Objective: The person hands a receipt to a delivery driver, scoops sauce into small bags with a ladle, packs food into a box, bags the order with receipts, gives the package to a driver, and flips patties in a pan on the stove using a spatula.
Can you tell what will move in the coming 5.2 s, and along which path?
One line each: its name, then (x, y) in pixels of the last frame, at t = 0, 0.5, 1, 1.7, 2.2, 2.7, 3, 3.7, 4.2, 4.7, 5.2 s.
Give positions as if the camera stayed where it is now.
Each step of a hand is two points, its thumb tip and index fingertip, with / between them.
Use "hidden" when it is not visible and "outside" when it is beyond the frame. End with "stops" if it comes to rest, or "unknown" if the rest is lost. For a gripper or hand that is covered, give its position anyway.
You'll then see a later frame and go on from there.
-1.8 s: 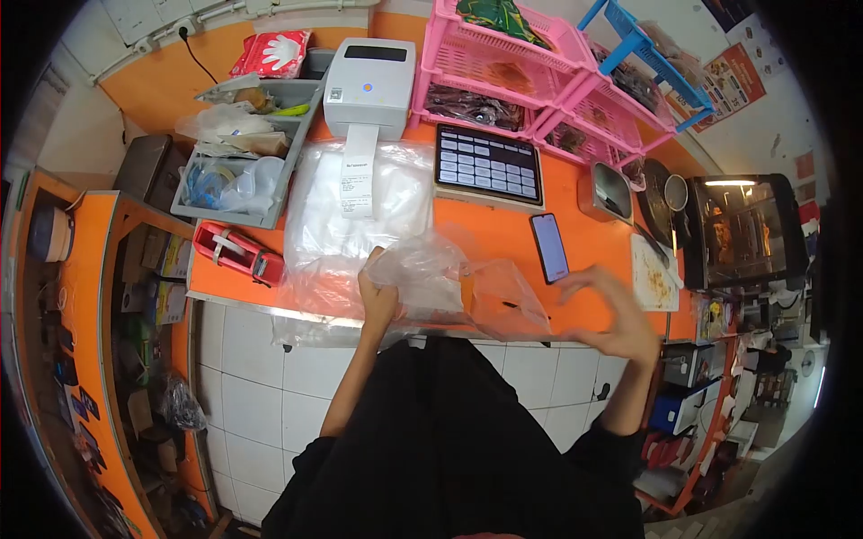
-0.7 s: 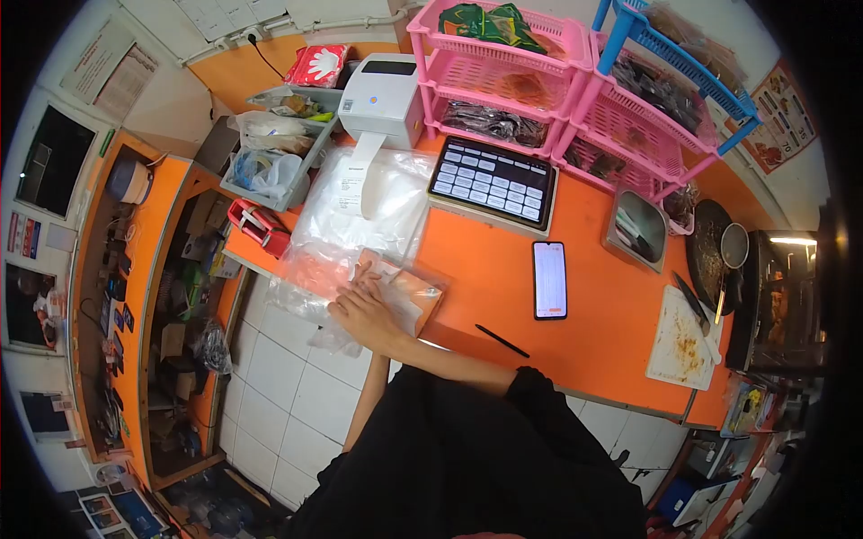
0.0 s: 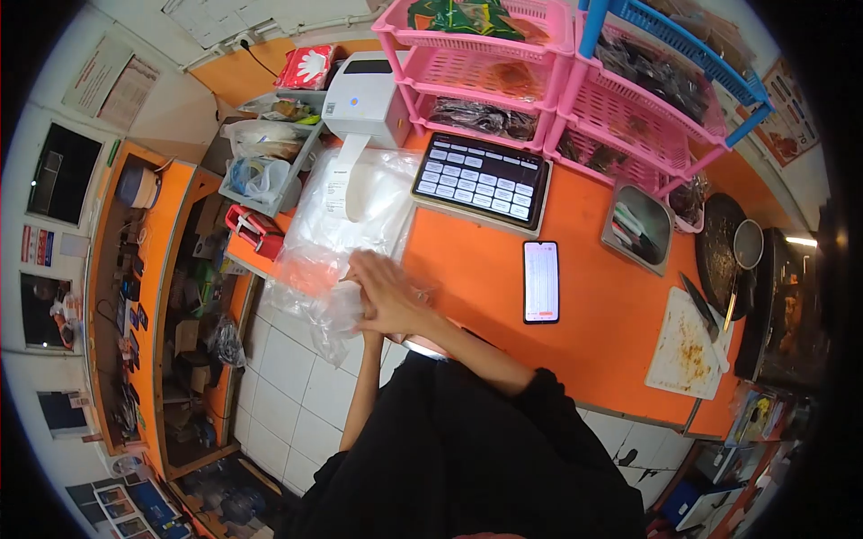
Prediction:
orange food box in clear plastic bag: (378, 299) (404, 322) (408, 308) (363, 317) (264, 371) (185, 405) (179, 412) (134, 367) (119, 368) (109, 379) (106, 374)
thin white cable tie: hidden hidden hidden (586, 212) (249, 353) (179, 398) (169, 400) (134, 371) (118, 363) (108, 374) hidden
left hand: (363, 282)/(359, 271) (382, 304)/(382, 284) (372, 317)/(374, 296) (338, 303)/(339, 308) (240, 360)/(246, 345) (179, 405)/(177, 392) (185, 419)/(183, 410) (140, 380)/(135, 372) (124, 366)/(118, 364) (112, 376)/(108, 374) (108, 373)/(108, 372)
right hand: (360, 310)/(354, 272) (392, 257)/(380, 240) (638, 210)/(636, 211) (598, 184)/(590, 184) (261, 349)/(251, 350) (180, 396)/(176, 391) (169, 398)/(169, 399) (133, 369)/(134, 371) (115, 361)/(117, 362) (106, 372)/(107, 374) (101, 366)/(101, 367)

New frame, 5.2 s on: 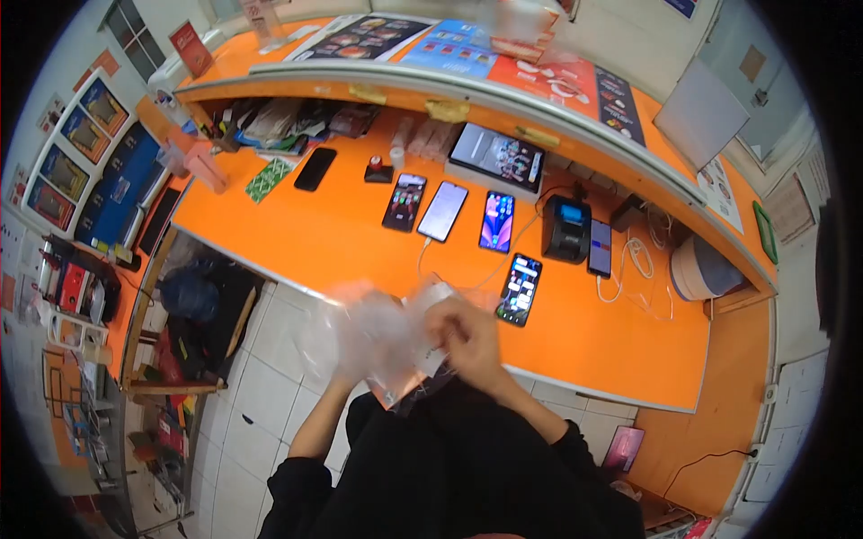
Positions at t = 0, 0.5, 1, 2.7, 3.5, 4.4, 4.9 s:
orange food box in clear plastic bag: (402, 344) (386, 9) (393, 33) hidden hidden hidden hidden
left hand: (403, 329)/(402, 317) outside outside outside outside outside outside
right hand: (430, 327)/(428, 328) (553, 278)/(553, 274) (582, 234)/(581, 237) (166, 461)/(170, 462) (168, 508)/(169, 505) outside outside

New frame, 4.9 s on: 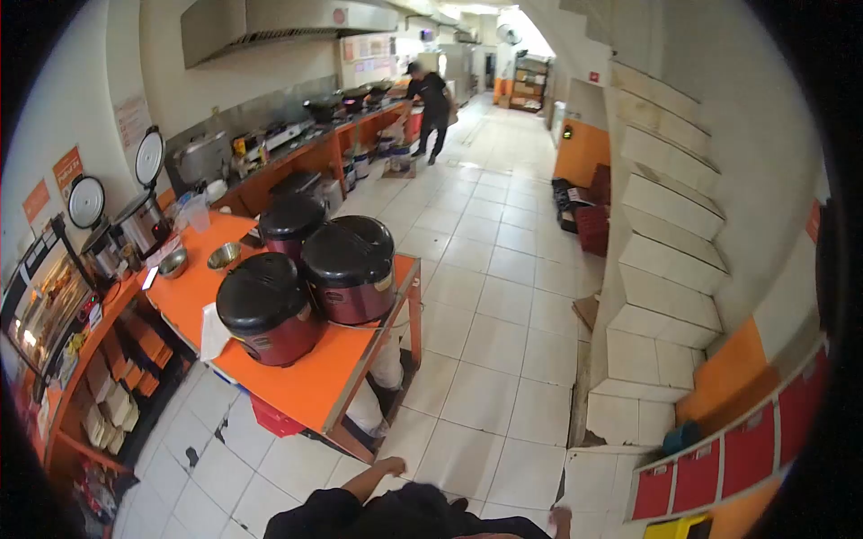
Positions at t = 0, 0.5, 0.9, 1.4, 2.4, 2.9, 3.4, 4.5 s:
pink spatula with wooden handle: hidden hidden hidden hidden (270, 111) (259, 119) (255, 120) (276, 106)
left hand: (399, 475)/(402, 473) (440, 355)/(441, 356) (453, 268)/(454, 270) (378, 157)/(388, 159) (330, 136)/(332, 137) (294, 134)/(292, 135) (268, 129)/(265, 127) (294, 121)/(297, 125)
right hand: (548, 505)/(546, 504) (514, 351)/(510, 352) (507, 293)/(507, 296) (444, 187)/(442, 188) (333, 142)/(329, 147) (259, 126)/(258, 124) (257, 130)/(255, 131) (290, 114)/(287, 114)

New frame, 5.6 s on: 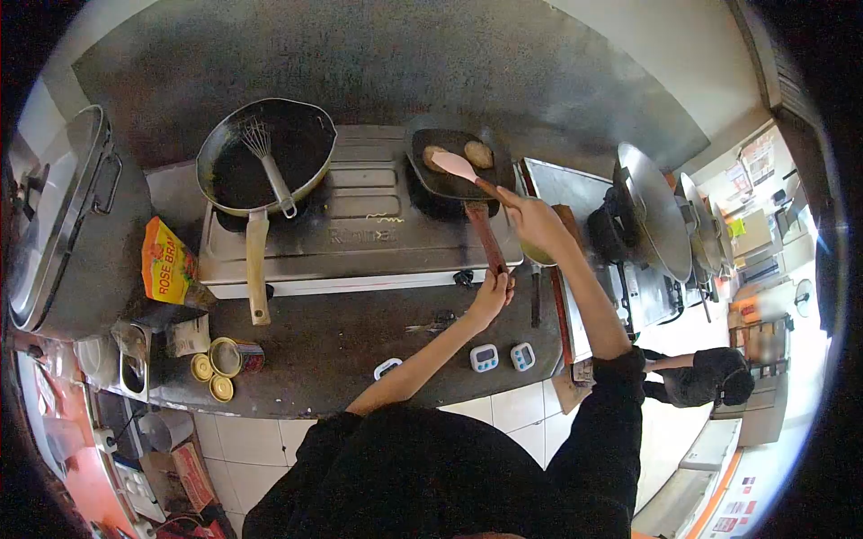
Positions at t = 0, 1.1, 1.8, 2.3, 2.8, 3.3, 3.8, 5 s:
pink spatula with wooden handle: (476, 179) (463, 180) (480, 184) (460, 196) (465, 179) (450, 193) (464, 182) (461, 202)
left hand: (506, 270)/(507, 275) (509, 284)/(511, 288) (510, 281)/(513, 286) (510, 279)/(513, 292) (516, 300)/(516, 312) (506, 292)/(507, 286) (532, 358)/(529, 360) (417, 434)/(418, 432)
right hand: (515, 211)/(503, 190) (507, 219)/(496, 196) (522, 206)/(510, 185) (501, 204)/(496, 189) (516, 183)/(511, 173) (494, 193)/(489, 180) (513, 176)/(510, 165) (496, 195)/(491, 180)

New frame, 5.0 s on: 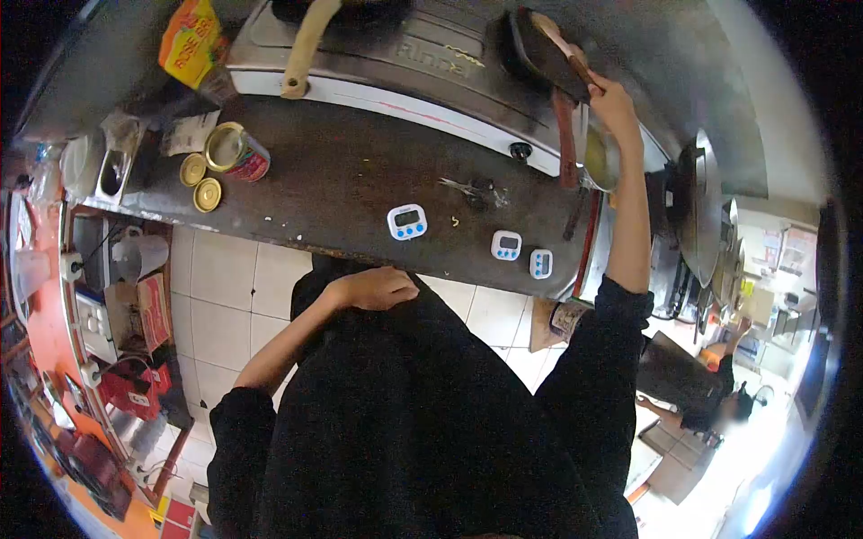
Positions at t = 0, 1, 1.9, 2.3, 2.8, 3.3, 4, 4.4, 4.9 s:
pink spatula with wooden handle: (572, 57) hidden (603, 52) (627, 86) (623, 110) (604, 78) (609, 59) (606, 87) (604, 49)
round browned patty: (577, 57) (577, 57) (577, 57) (577, 57) (577, 57) (577, 36) (576, 22) (572, 34) (574, 36)
left hand: (416, 295)/(415, 296) (455, 288)/(448, 286) (568, 190)/(557, 175) (572, 186)/(562, 156) (569, 186)/(561, 152) (570, 186)/(563, 151) (571, 185)/(567, 182) (568, 197)/(563, 207) (569, 205)/(563, 181)
right hand: (590, 84)/(588, 70) (634, 110)/(630, 100) (626, 71)/(619, 60) (651, 115)/(644, 108) (651, 139)/(645, 127) (623, 116)/(623, 103) (632, 92)/(630, 80) (633, 119)/(631, 108) (634, 67)/(628, 59)

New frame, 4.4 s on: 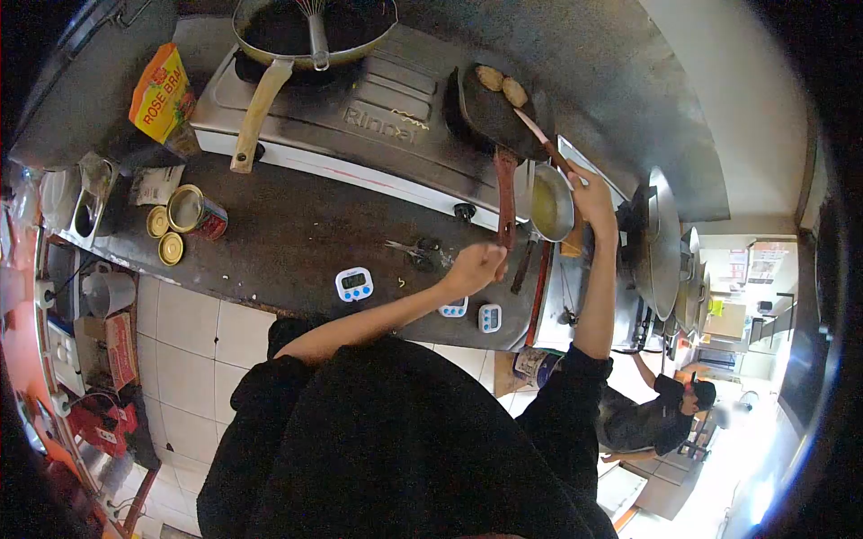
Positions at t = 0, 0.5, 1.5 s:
pink spatula with wooden handle: (546, 143) (546, 103) (547, 81)
round browned patty: (514, 92) (516, 93) (525, 122)
left hand: (505, 256)/(501, 266) (506, 265)/(501, 240) (509, 252)/(505, 244)
right hand: (572, 172)/(572, 161) (576, 119)/(570, 110) (580, 88)/(573, 84)

